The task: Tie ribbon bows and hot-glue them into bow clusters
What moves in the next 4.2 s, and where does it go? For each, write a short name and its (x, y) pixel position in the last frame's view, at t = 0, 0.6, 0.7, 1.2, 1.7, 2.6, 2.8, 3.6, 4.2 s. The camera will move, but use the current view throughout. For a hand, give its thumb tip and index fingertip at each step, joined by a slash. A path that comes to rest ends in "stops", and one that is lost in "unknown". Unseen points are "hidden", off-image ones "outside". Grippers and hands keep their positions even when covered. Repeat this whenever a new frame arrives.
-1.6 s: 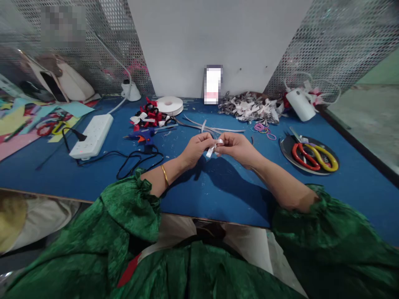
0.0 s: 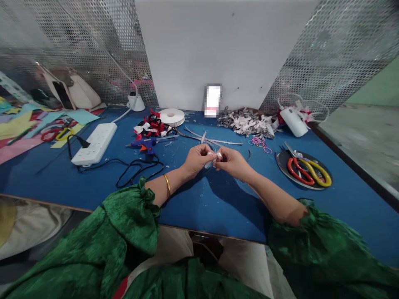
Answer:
left hand: (219, 156)/(210, 157) (220, 155)/(211, 156) (222, 157)/(212, 155) (222, 158)/(213, 158) (226, 162)/(213, 162) (218, 151)/(215, 159) (221, 155)/(211, 161) (221, 153)/(214, 161) (224, 161)/(212, 161)
right hand: (214, 164)/(220, 161) (219, 149)/(221, 162) (217, 153)/(222, 162) (219, 149)/(225, 160) (214, 155)/(224, 163) (219, 147)/(226, 160) (216, 151)/(224, 162) (219, 148)/(225, 160) (216, 152)/(223, 162)

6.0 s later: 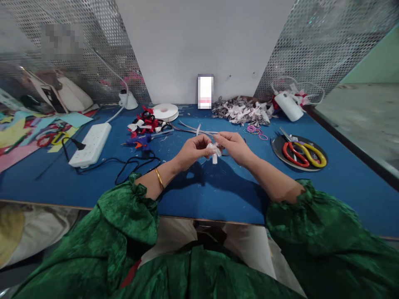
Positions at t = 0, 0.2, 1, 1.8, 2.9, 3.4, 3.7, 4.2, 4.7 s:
white ribbon bow: (214, 150) (214, 151) (210, 154) (210, 147) (212, 147) (207, 146) (207, 145) (208, 142) (210, 143)
left hand: (217, 152)/(209, 148) (216, 153)/(209, 150) (214, 144)/(209, 151) (208, 139)/(200, 148) (212, 145)/(210, 146) (212, 142)/(209, 145) (207, 133)/(208, 137) (209, 139)/(206, 139) (206, 133)/(208, 139)
right hand: (213, 135)/(218, 148) (211, 136)/(216, 149) (211, 138)/(215, 151) (203, 153)/(209, 159) (202, 152)/(211, 161) (212, 143)/(214, 141) (212, 142)/(216, 144) (214, 144)/(217, 136) (213, 146)/(219, 144)

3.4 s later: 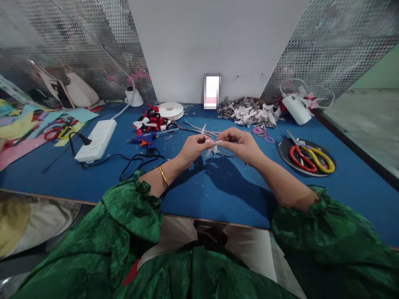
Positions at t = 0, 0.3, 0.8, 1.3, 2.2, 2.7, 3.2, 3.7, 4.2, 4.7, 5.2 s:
white ribbon bow: (213, 146) (213, 145) (214, 142) (216, 143) (218, 153) (214, 156) (213, 151) (214, 152) (215, 151) (214, 144) (214, 141)
left hand: (218, 142)/(215, 145) (214, 133)/(214, 137) (215, 139)/(212, 139) (212, 133)/(214, 139) (221, 152)/(214, 152) (223, 152)/(211, 155) (222, 146)/(210, 151) (218, 140)/(216, 148) (217, 138)/(213, 148) (219, 143)/(216, 146) (217, 140)/(214, 144)
right hand: (218, 143)/(220, 141) (218, 142)/(222, 144) (221, 144)/(223, 137) (219, 147)/(225, 144) (222, 155)/(224, 152) (217, 151)/(224, 158) (216, 142)/(221, 150) (215, 141)/(224, 149) (215, 141)/(224, 149) (218, 139)/(223, 150) (226, 131)/(226, 137)

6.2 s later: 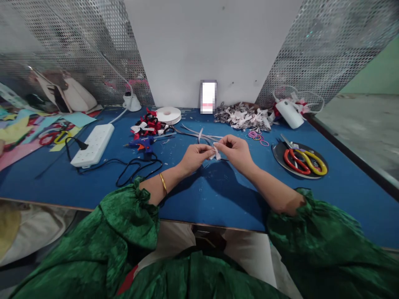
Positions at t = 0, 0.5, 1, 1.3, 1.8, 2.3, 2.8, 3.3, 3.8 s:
white ribbon bow: (216, 152) (215, 149) (211, 148) (216, 141) (213, 171) hidden hidden hidden hidden
left hand: (217, 153)/(216, 155) (215, 150)/(215, 154) (214, 147)/(213, 149) (201, 133)/(213, 146) (194, 133)/(203, 145) (201, 140)/(205, 147) (204, 142)/(205, 151) (208, 147)/(209, 153) (220, 200)/(221, 202)
right hand: (215, 144)/(221, 149) (215, 143)/(217, 148) (211, 151)/(218, 151) (217, 143)/(222, 147) (218, 169)/(220, 170) (232, 136)/(233, 136) (233, 145)/(235, 146) (232, 151)/(232, 154) (254, 151)/(251, 153)

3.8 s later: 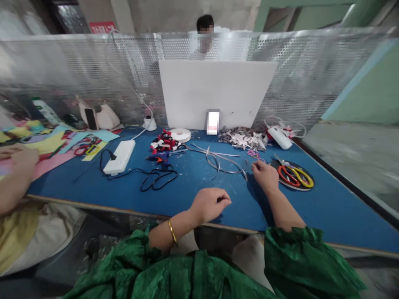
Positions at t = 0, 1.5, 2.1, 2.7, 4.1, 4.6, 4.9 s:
bunch of long gray ribbon strips: (216, 156) (219, 154) (216, 145) stops
left hand: (229, 201)/(230, 204) (187, 209)/(191, 201) (186, 208)/(191, 200) (185, 206)/(190, 200) (184, 208)/(189, 202) (183, 208)/(189, 203) unknown
right hand: (254, 165)/(252, 167) (224, 159)/(224, 158) (217, 154)/(216, 153) (263, 160)/(263, 162) (242, 131)/(250, 129) (223, 129)/(231, 126) (220, 133)/(223, 132)

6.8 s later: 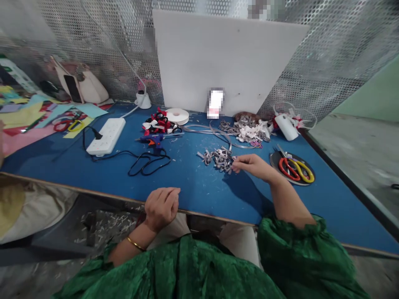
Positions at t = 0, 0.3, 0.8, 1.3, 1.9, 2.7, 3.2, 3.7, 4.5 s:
blue hot glue gun: (154, 140) (154, 140) (154, 140) (151, 141) (231, 157) (286, 186) (282, 184) (283, 185) (254, 142)
small gray ribbon bow: hidden hidden hidden hidden hidden (205, 154) (202, 152) (203, 154) (217, 156)
left hand: (175, 197)/(180, 190) (178, 197)/(181, 191) (164, 150)/(155, 157) (156, 144)/(153, 149) (225, 186)/(217, 181) (204, 154)/(207, 153) (195, 148)/(199, 147) (198, 156)/(197, 157) (217, 155)/(219, 154)
right hand: (233, 163)/(232, 168) (231, 163)/(226, 164) (234, 157)/(234, 161) (231, 160)/(233, 163) (230, 177)/(217, 169) (276, 186)/(272, 185) (275, 185)/(269, 184) (274, 184)/(269, 184) (239, 147)/(240, 150)

